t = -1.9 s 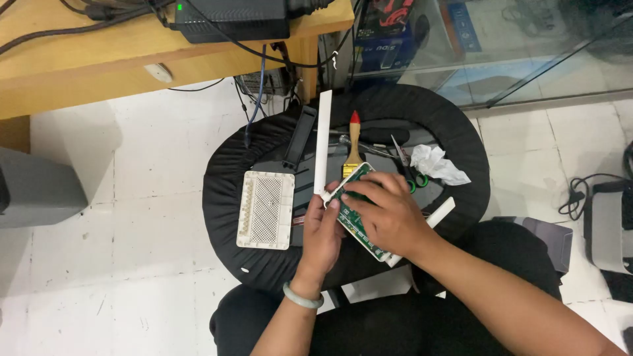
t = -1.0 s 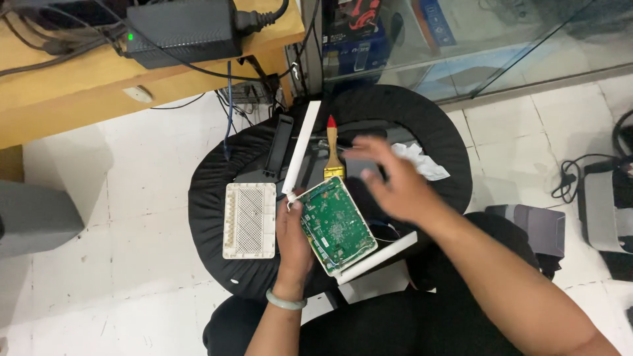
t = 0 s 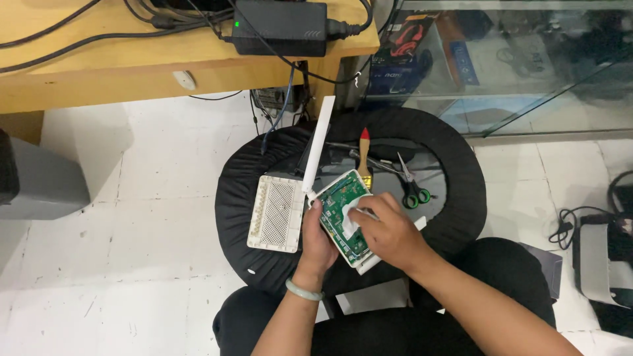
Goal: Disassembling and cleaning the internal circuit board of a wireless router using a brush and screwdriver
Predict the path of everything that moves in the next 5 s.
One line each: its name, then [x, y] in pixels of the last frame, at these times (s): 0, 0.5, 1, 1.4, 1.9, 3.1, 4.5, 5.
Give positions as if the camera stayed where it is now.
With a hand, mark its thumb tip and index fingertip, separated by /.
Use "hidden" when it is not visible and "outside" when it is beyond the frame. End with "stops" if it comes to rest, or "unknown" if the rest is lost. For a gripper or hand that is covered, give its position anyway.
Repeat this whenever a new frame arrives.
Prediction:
white router with exposed green circuit board: [348, 219] [353, 220] [351, 221] [351, 219] [321, 210] [336, 221] [343, 213] [342, 213]
crumpled white tissue: [353, 215] [385, 192] [366, 199] [365, 199] [438, 170] [449, 181] stops
clear-handled screwdriver: [381, 165] [381, 165] [381, 165] [381, 165] [381, 165] [381, 180] [379, 184] [375, 190]
left hand: [319, 194]/[335, 194] [316, 199]/[337, 194] [323, 199]/[336, 195] [324, 196]/[337, 194] [280, 194]/[298, 187] [299, 194]/[321, 190] [305, 191]/[325, 185] [304, 191]/[322, 185]
right hand: [363, 214]/[346, 212] [393, 204]/[377, 201] [372, 218]/[353, 213] [371, 220]/[353, 215] [440, 171]/[435, 161] [391, 193]/[397, 189] [368, 196]/[367, 182] [369, 196]/[364, 188]

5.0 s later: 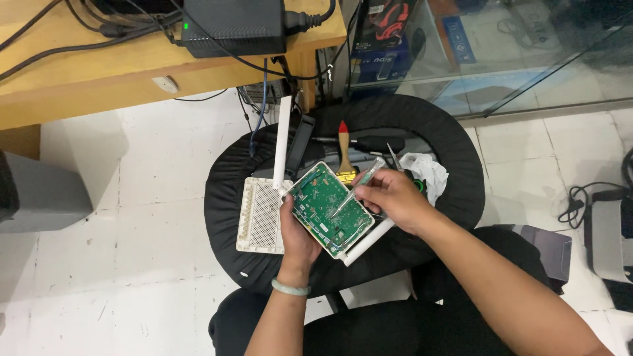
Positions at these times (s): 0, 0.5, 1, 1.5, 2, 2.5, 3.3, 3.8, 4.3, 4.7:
white router with exposed green circuit board: [330, 210] [336, 213] [335, 212] [348, 219] stops
clear-handled screwdriver: [359, 186] [363, 180] [369, 181] [361, 181] [364, 172] [390, 150] stops
left hand: [289, 190]/[310, 181] [279, 192]/[317, 178] [277, 193]/[316, 180] [299, 191]/[334, 183] [308, 190]/[343, 186] [299, 193]/[336, 188] [302, 192]/[339, 189] [303, 193]/[339, 189] [302, 195]/[344, 188] [307, 196]/[331, 190]
right hand: [357, 190]/[353, 182] [361, 184]/[357, 176] [367, 184]/[364, 178] [358, 183]/[356, 181] [359, 171]/[358, 168] [383, 150]/[383, 150] stops

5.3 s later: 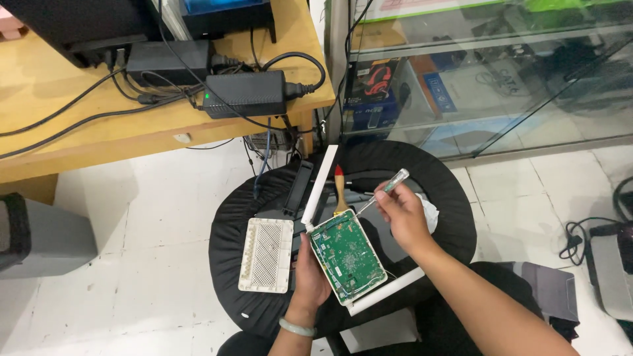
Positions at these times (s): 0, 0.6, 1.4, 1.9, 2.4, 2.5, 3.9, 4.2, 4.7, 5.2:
white router with exposed green circuit board: [347, 256] [347, 257] [348, 256] [351, 256] [350, 255] [350, 255] [343, 247] [343, 247] [345, 245] [337, 240]
clear-handled screwdriver: [382, 192] [375, 199] [368, 206] [361, 212] [356, 219] [355, 219] [354, 226] [355, 224] [398, 195] [371, 218]
left hand: [305, 234]/[334, 225] [305, 234]/[337, 225] [336, 247]/[331, 232] [312, 236]/[338, 225] [309, 235]/[333, 225] [312, 241]/[332, 230] [309, 230]/[333, 218] [312, 237]/[329, 224] [314, 241]/[319, 221] [305, 241]/[315, 223]
right hand: [379, 193]/[376, 193] [373, 200]/[371, 198] [366, 208]/[364, 205] [358, 215]/[357, 211] [354, 222]/[352, 220] [352, 223]/[350, 223] [349, 230]/[346, 225] [351, 226]/[349, 222] [401, 189]/[397, 191] [367, 218]/[367, 215]

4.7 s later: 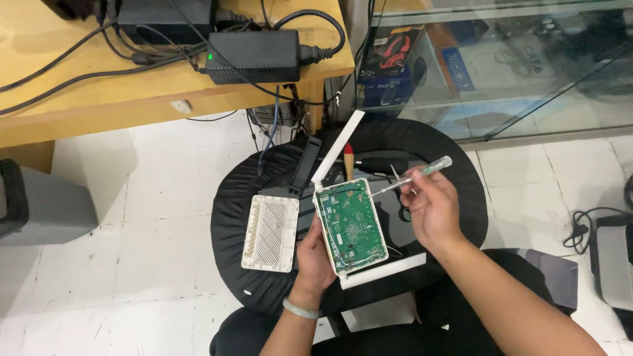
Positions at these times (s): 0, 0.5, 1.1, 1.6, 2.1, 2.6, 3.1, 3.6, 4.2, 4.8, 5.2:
white router with exposed green circuit board: [351, 226] [342, 222] [338, 221] [338, 220] [341, 222] [343, 223] [340, 222] [336, 220] [339, 221] [314, 214] [307, 213]
clear-handled screwdriver: [411, 177] [380, 201] [379, 197] [375, 202] [379, 196] [379, 193] [380, 195] [391, 198] [388, 203] [385, 202] [372, 217]
left hand: [319, 222]/[324, 200] [310, 221]/[320, 202] [304, 219]/[320, 202] [306, 220]/[319, 202] [307, 220]/[319, 202] [310, 221]/[320, 203] [307, 220]/[320, 203] [303, 218]/[320, 203] [305, 219]/[323, 205] [273, 217]/[302, 200] [268, 216]/[295, 198]
right hand: [415, 171]/[410, 173] [377, 201]/[376, 197] [380, 194]/[377, 192] [373, 202]/[369, 199] [380, 193]/[375, 191] [380, 190]/[376, 190] [381, 191]/[377, 192] [385, 196]/[385, 196] [380, 207]/[378, 203] [379, 212]/[365, 201] [365, 249]/[351, 222]

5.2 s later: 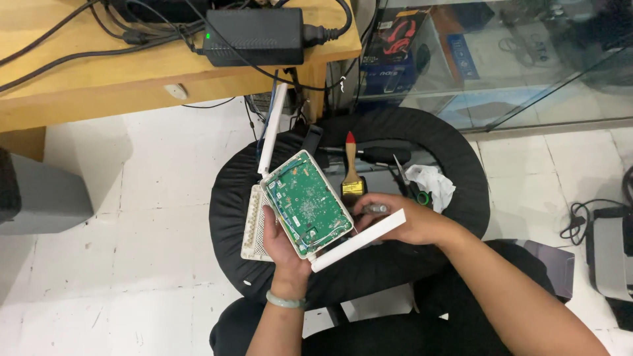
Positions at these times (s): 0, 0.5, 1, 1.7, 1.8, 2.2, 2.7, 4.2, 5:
white router with exposed green circuit board: [308, 204] [323, 209] [325, 209] [308, 204] [310, 205] [324, 210] [343, 216] [345, 223] [347, 227]
clear-handled screwdriver: [375, 209] [377, 184] [378, 195] stops
left hand: [268, 207]/[296, 188] [298, 216]/[300, 195] [305, 217]/[299, 188] [285, 214]/[298, 196] [287, 216]/[299, 197] [308, 217]/[305, 189] [307, 207]/[321, 187] [311, 217]/[330, 197] [310, 224]/[325, 188]
right hand: [366, 241]/[352, 214] [372, 199]/[382, 194] [383, 188]/[382, 185] [366, 209]/[361, 211] [375, 195]/[366, 186] [403, 195]/[399, 203] [401, 185]/[396, 171] [353, 219]/[355, 189] [357, 218]/[356, 194]

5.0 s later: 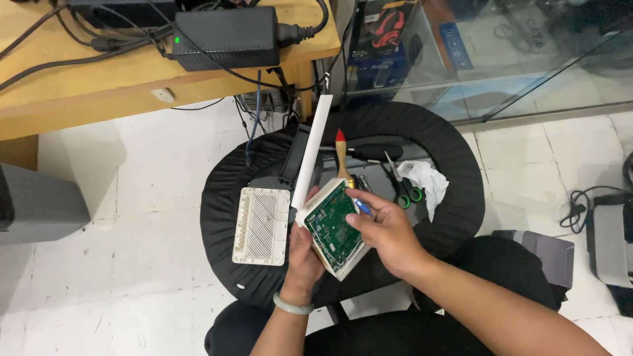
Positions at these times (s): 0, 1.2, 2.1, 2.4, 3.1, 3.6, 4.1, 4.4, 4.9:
left hand: [299, 227]/[314, 189] [311, 229]/[312, 192] [299, 220]/[305, 187] [298, 218]/[302, 188] [305, 221]/[318, 189] [294, 217]/[310, 189] [305, 219]/[316, 188] [303, 218]/[317, 189] [293, 207]/[309, 185]
right hand: [347, 219]/[346, 193] [345, 214]/[343, 187] [358, 206]/[356, 192] [353, 202]/[355, 190] [364, 197]/[352, 196] [378, 182]/[380, 182] [355, 193]/[352, 190] [355, 188]/[354, 185] [362, 188]/[354, 190]

